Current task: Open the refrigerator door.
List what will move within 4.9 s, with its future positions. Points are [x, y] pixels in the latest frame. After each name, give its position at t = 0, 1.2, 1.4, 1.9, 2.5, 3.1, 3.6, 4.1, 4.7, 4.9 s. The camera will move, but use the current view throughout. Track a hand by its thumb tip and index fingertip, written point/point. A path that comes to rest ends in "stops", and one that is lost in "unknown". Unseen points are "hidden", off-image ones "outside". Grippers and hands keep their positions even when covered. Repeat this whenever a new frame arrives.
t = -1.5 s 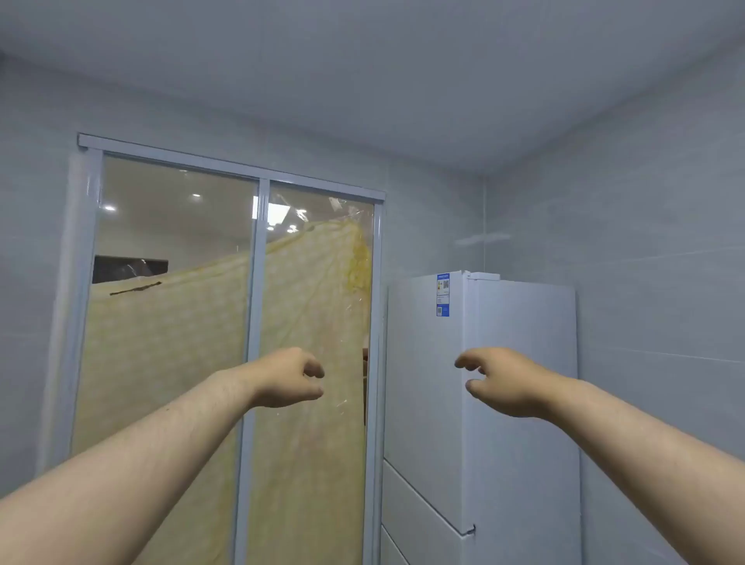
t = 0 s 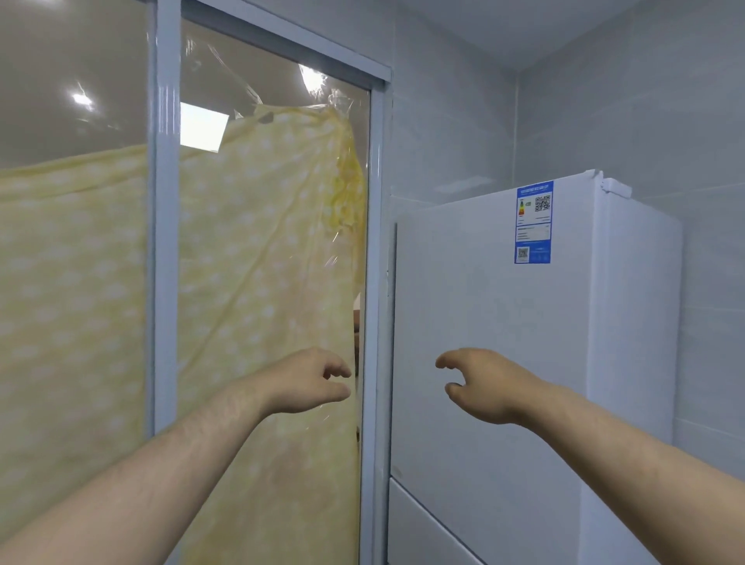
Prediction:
white refrigerator door: [483, 379] [483, 379] [490, 361] [490, 361] [461, 366] [407, 374] [357, 387] [363, 412] [389, 421] [448, 435]
left hand: [346, 387]/[350, 371] [397, 336]/[402, 322] [402, 333]/[398, 316] [408, 335]/[405, 324] [386, 340]/[381, 332] [335, 362]/[327, 349] [300, 354]/[297, 339] [294, 331]/[295, 319] [340, 304]/[365, 281] [361, 314]/[399, 288]
right hand: [452, 380]/[438, 357] [425, 341]/[427, 327] [432, 353]/[444, 324] [434, 356]/[444, 320] [421, 363]/[431, 323] [374, 356]/[394, 321] [296, 322]/[328, 284] [289, 335]/[340, 297] [325, 370]/[381, 311] [406, 404]/[498, 365]

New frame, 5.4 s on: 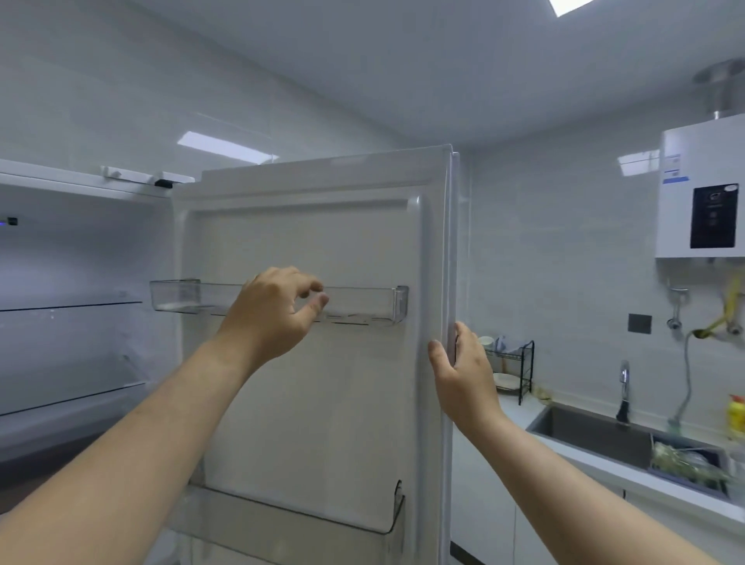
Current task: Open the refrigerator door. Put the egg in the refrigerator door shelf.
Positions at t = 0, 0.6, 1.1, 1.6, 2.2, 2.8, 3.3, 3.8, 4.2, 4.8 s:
white refrigerator door: [309, 384] [299, 373] [286, 373] [299, 371] [299, 371] hidden hidden hidden hidden hidden
left hand: [325, 293]/[319, 292] [318, 310]/[323, 282] [331, 309]/[338, 273] [465, 392]/[476, 352] [649, 447]/[650, 398] outside unknown
right hand: [428, 341]/[455, 318] [404, 355]/[431, 304] [418, 352]/[431, 314] [551, 407]/[545, 373] outside unknown

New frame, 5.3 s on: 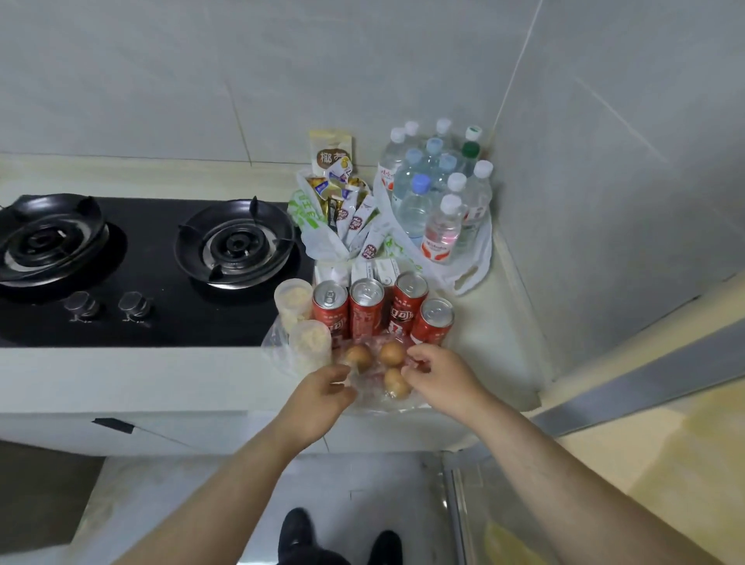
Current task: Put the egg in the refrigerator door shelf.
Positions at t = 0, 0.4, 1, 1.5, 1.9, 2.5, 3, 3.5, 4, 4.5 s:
clear plastic egg carton: [377, 372] [375, 374] [379, 370] [378, 346] [375, 310] [337, 295] [327, 275] [335, 268] [348, 254] [360, 242]
brown egg: [397, 383] [394, 382] [401, 379] [409, 353] [410, 314] [376, 297] [366, 286] [372, 268] [377, 251] [389, 237]
brown egg: [359, 356] [358, 357] [358, 358] [352, 334] [340, 294] [301, 287] [302, 278] [312, 269] [318, 262] [337, 260]
brown egg: [392, 353] [392, 354] [396, 349] [397, 320] [387, 283] [337, 267] [328, 252] [336, 243] [337, 229] [343, 220]
left hand: [353, 391]/[358, 373] [357, 390]/[350, 374] [369, 384]/[355, 377] [339, 357]/[346, 357] [346, 326]/[349, 309] [328, 323]/[344, 278] [329, 313]/[331, 257] [334, 299]/[338, 242] [339, 295]/[334, 233] [297, 241]/[350, 218]
right hand: [404, 373]/[408, 374] [398, 377]/[404, 381] [400, 375]/[411, 356] [413, 360]/[417, 327] [422, 317]/[423, 284] [337, 340]/[332, 234] [335, 326]/[304, 225] [361, 296]/[324, 209] [332, 251]/[350, 163] [357, 262]/[357, 153]

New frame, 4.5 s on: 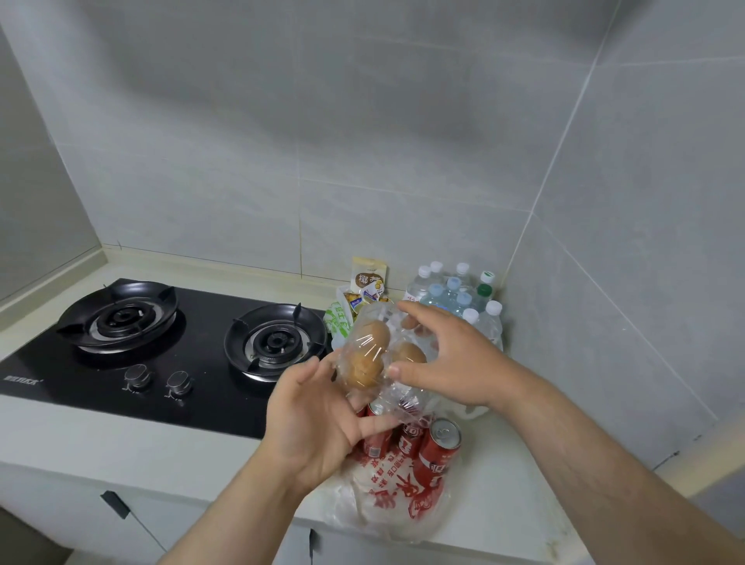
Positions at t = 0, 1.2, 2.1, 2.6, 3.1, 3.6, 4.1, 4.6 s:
clear plastic egg carton: [384, 358] [369, 330] [364, 341] [356, 345] [357, 352] [358, 352] [331, 345] [208, 323]
brown egg: [407, 358] [393, 356] [393, 365] [384, 375] [380, 377] [376, 380] [344, 372] [202, 348]
brown egg: [363, 369] [347, 313] [346, 324] [349, 326] [354, 334] [354, 329] [324, 318] [191, 286]
brown egg: [372, 338] hidden [395, 341] [388, 353] [390, 354] [391, 355] [365, 346] [234, 315]
left hand: [343, 355]/[380, 340] [397, 367]/[373, 318] [372, 355]/[379, 349] [371, 365]/[382, 348] [372, 377]/[388, 355] [358, 373]/[381, 342] [313, 364]/[345, 330] [152, 330]/[225, 307]
right hand: [381, 375]/[390, 296] [371, 325]/[390, 290] [379, 352]/[377, 308] [374, 361]/[362, 314] [376, 365]/[369, 326] [370, 356]/[361, 305] [389, 261]/[393, 239] [296, 257]/[298, 216]

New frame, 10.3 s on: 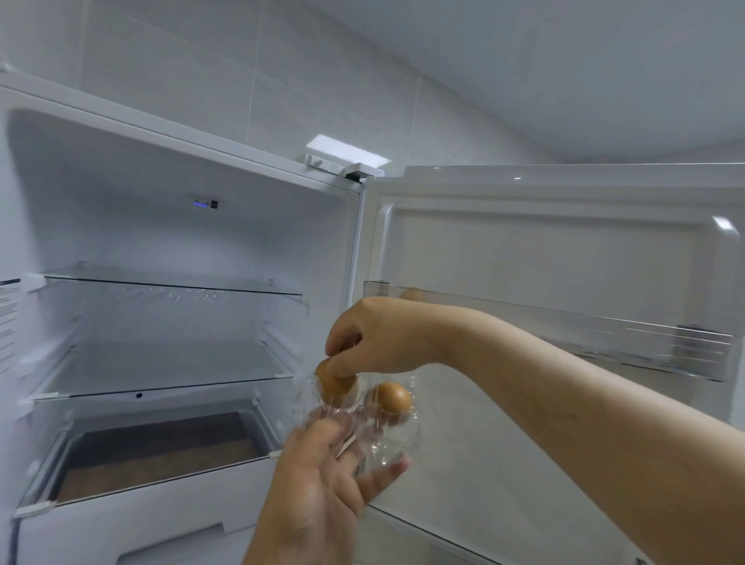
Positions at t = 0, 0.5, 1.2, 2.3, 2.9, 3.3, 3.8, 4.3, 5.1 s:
clear plastic egg carton: [355, 419] [367, 422] [372, 412] [374, 416] [376, 428] [373, 425] [374, 419] stops
brown egg: [335, 380] [339, 371] [455, 286] hidden [459, 313] stops
brown egg: [389, 402] [395, 405] [406, 398] [405, 403] [402, 414] [424, 350] [439, 265] [433, 295] [431, 310]
left hand: [350, 414]/[368, 383] [397, 433]/[358, 386] [374, 418]/[368, 388] [365, 416]/[378, 396] [377, 445]/[371, 403] [364, 440]/[361, 402] [365, 432]/[359, 394] [368, 432]/[369, 391] [364, 430]/[367, 388]
right hand: [326, 359]/[325, 357] [332, 373]/[328, 353] [457, 289]/[449, 279] [405, 338]/[403, 334] [396, 417]/[399, 406] [424, 353]/[414, 343] [440, 262]/[437, 251] [442, 295]/[430, 284] [440, 313]/[425, 300]

